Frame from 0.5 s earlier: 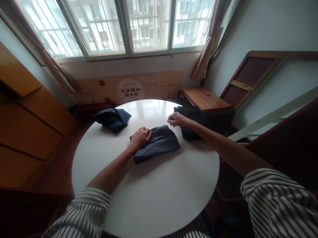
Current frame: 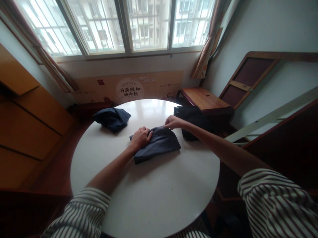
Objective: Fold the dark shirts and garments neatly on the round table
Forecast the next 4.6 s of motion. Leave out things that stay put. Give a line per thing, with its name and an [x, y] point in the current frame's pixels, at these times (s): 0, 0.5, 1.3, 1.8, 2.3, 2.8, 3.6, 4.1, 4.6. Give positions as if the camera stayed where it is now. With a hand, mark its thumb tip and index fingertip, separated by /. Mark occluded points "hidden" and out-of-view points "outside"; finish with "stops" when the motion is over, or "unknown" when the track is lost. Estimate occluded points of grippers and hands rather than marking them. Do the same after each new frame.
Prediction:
dark gray folded shirt: [157, 143] [156, 143] [156, 144] [157, 143] [157, 143] [154, 144] [149, 113] [154, 152] [155, 150]
left hand: [153, 132]/[150, 133] [153, 133]/[149, 134] [153, 132]/[149, 134] [153, 133]/[150, 134] [152, 133]/[150, 132] [139, 136]/[137, 137] [131, 123]/[130, 119] [138, 151]/[141, 146] [140, 140]/[139, 138]
right hand: [163, 128]/[166, 129] [165, 126]/[166, 129] [158, 125]/[165, 126] [164, 124]/[166, 126] [159, 129]/[160, 126] [163, 126]/[165, 129] [173, 122]/[164, 118] [172, 145]/[166, 142] [164, 134]/[167, 137]

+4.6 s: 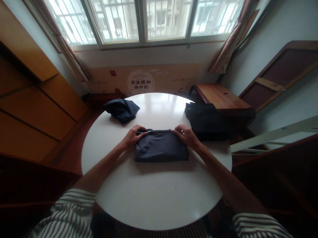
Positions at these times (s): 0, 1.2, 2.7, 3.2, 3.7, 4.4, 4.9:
left hand: [148, 133]/[146, 131] [140, 129]/[137, 125] [148, 138]/[149, 133] [161, 158]/[162, 147] [162, 161]/[168, 154] [139, 153]/[151, 148] [136, 128]/[136, 120]
right hand: [173, 130]/[175, 134] [147, 152]/[149, 154] [179, 140]/[178, 135] [165, 134]/[167, 133] [157, 138]/[152, 136] [165, 160]/[157, 142] [190, 139]/[187, 137]

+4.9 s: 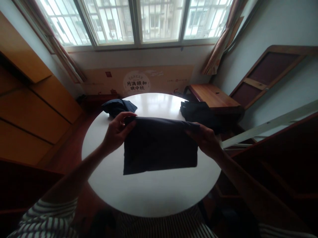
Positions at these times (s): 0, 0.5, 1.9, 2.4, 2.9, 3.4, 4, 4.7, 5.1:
left hand: [136, 124]/[136, 117] [150, 151]/[150, 147] [139, 132]/[144, 131] [139, 132]/[141, 133] stops
right hand: [185, 132]/[183, 131] [172, 146]/[170, 137] [143, 159]/[145, 159] [159, 154]/[157, 156] [168, 160]/[168, 162] [168, 159]/[167, 159] [171, 163]/[171, 166] [152, 160]/[156, 160] [149, 160]/[149, 162]

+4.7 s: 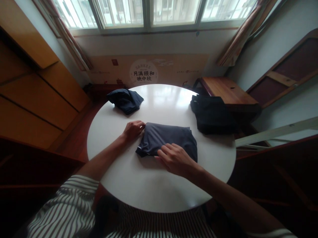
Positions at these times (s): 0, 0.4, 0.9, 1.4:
left hand: [144, 125]/[145, 126] [144, 126]/[145, 126] [145, 124]/[145, 125] [169, 164]/[168, 160]
right hand: [157, 156]/[162, 156] [154, 155]/[154, 157] [169, 145]/[173, 148] [189, 130]/[194, 137]

